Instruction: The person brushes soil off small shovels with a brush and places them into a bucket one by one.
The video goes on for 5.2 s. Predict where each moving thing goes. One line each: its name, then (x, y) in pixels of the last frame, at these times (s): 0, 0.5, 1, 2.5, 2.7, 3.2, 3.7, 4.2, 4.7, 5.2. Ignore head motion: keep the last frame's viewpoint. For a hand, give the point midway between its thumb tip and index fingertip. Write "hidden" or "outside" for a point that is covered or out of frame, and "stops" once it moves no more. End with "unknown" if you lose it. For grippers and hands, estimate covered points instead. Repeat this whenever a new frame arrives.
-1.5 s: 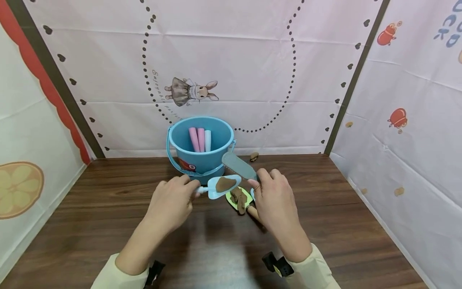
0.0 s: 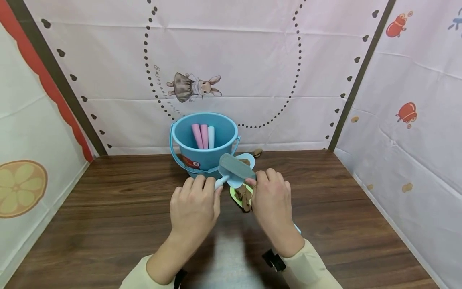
grey-green cleaning brush: (245, 172) (236, 172) (240, 173) (234, 178) (237, 176) (240, 173) (257, 165) (243, 171) (235, 178) (255, 165)
light blue plastic shovel: (225, 179) (219, 178) (222, 181) (216, 179) stops
brown clump of soil: (244, 163) (239, 162) (241, 165) hidden hidden hidden (228, 271) stops
left hand: (206, 186) (205, 182) (206, 185) (201, 182) (202, 183) (201, 183) (202, 185) (201, 183) (204, 186) (198, 181)
right hand: (242, 179) (233, 180) (237, 183) (231, 187) (233, 185) (236, 183) (248, 175) (238, 181) (232, 186) (248, 177)

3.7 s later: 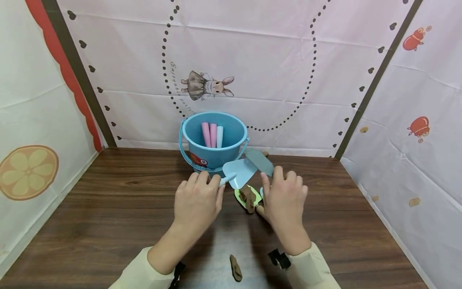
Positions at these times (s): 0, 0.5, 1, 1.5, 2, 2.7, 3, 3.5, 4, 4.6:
grey-green cleaning brush: (266, 167) (252, 172) (244, 179) (265, 167) (262, 167) (236, 184) (256, 171) (237, 183) (269, 164) (252, 172)
light blue plastic shovel: (227, 179) (227, 177) (227, 180) (226, 178) (222, 175) (225, 190) stops
left hand: (211, 183) (211, 181) (213, 184) (207, 179) (208, 178) (219, 187) stops
right hand: (257, 177) (246, 182) (240, 186) (257, 178) (256, 179) (233, 194) (250, 181) (236, 192) (261, 175) (247, 181)

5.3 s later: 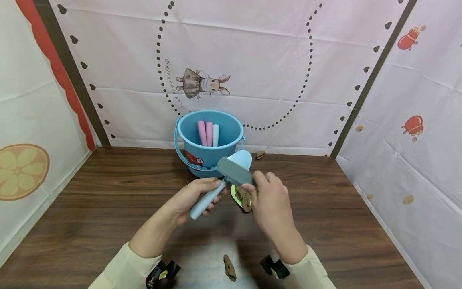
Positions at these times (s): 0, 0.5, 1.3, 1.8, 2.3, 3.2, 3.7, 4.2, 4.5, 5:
grey-green cleaning brush: (243, 177) (239, 178) (272, 164) (269, 164) (268, 162) (269, 177) (270, 180) (273, 181) (272, 179) (275, 170)
light blue plastic shovel: (222, 185) (221, 184) (222, 185) (222, 185) (212, 168) (200, 136) (201, 140) (199, 142) (198, 141) (196, 138)
left hand: (215, 186) (214, 186) (213, 189) (213, 189) (202, 172) (186, 132) (191, 135) (189, 135) (192, 133) (179, 160)
right hand: (240, 184) (237, 186) (265, 172) (263, 173) (262, 172) (264, 185) (265, 190) (267, 190) (266, 189) (268, 179)

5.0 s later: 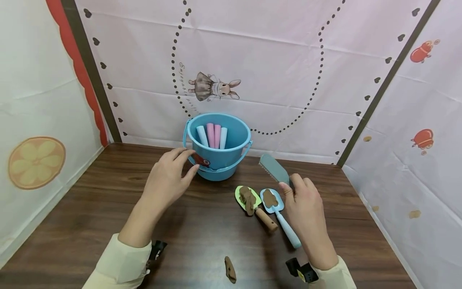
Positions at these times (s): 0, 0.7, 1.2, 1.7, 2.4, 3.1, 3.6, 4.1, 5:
grey-green cleaning brush: (281, 175) (287, 173) (284, 173) (287, 173) (285, 174) (265, 183) (251, 191) (249, 190) (266, 180)
green shovel with wooden handle: (256, 208) (256, 208) (256, 208) (255, 206) (233, 201) (220, 189) (236, 187) (237, 186) (230, 188)
brown clump of soil: (248, 197) (248, 197) (248, 197) (249, 191) (245, 195) (236, 184) (257, 180) (257, 178) (247, 181)
left hand: (188, 160) (210, 180) (249, 214) (254, 216) (221, 209) (208, 191) (218, 184) (219, 187) (217, 190)
right hand: (274, 183) (280, 182) (278, 181) (280, 181) (278, 183) (260, 192) (248, 200) (245, 200) (261, 189)

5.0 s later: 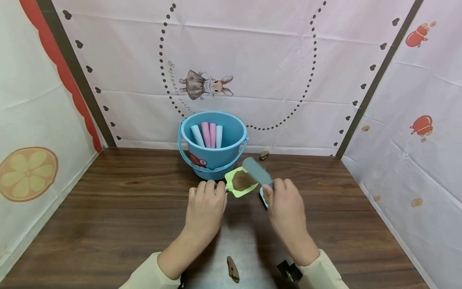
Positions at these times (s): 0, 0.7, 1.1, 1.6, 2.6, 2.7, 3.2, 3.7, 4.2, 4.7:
grey-green cleaning brush: (263, 177) (259, 183) (245, 189) (259, 182) (260, 181) (265, 177) (245, 188) (257, 180) (240, 190) (264, 176)
brown clump of soil: (243, 181) (243, 186) (248, 177) (243, 184) (243, 184) (245, 182) (245, 175) (244, 182) (246, 177) (248, 196)
right hand: (259, 188) (255, 194) (244, 199) (254, 192) (254, 191) (257, 188) (240, 197) (255, 187) (240, 200) (260, 187)

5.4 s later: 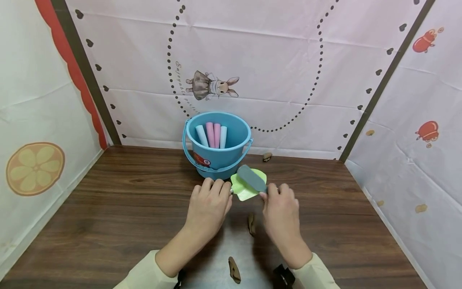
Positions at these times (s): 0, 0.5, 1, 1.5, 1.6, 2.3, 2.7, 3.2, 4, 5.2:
grey-green cleaning brush: (258, 184) (252, 187) (273, 176) (253, 186) (262, 181) (261, 181) (250, 187) (283, 170) (260, 181) (268, 177)
green shovel with wooden handle: (232, 189) (229, 187) (231, 187) (232, 188) (233, 187) (232, 187) (229, 186) (229, 185) (231, 192) (239, 201)
left hand: (219, 188) (214, 183) (219, 185) (220, 185) (220, 185) (219, 184) (217, 184) (217, 184) (221, 190) (230, 199)
right hand: (255, 193) (249, 195) (265, 187) (252, 196) (259, 191) (257, 190) (250, 195) (277, 182) (257, 191) (260, 186)

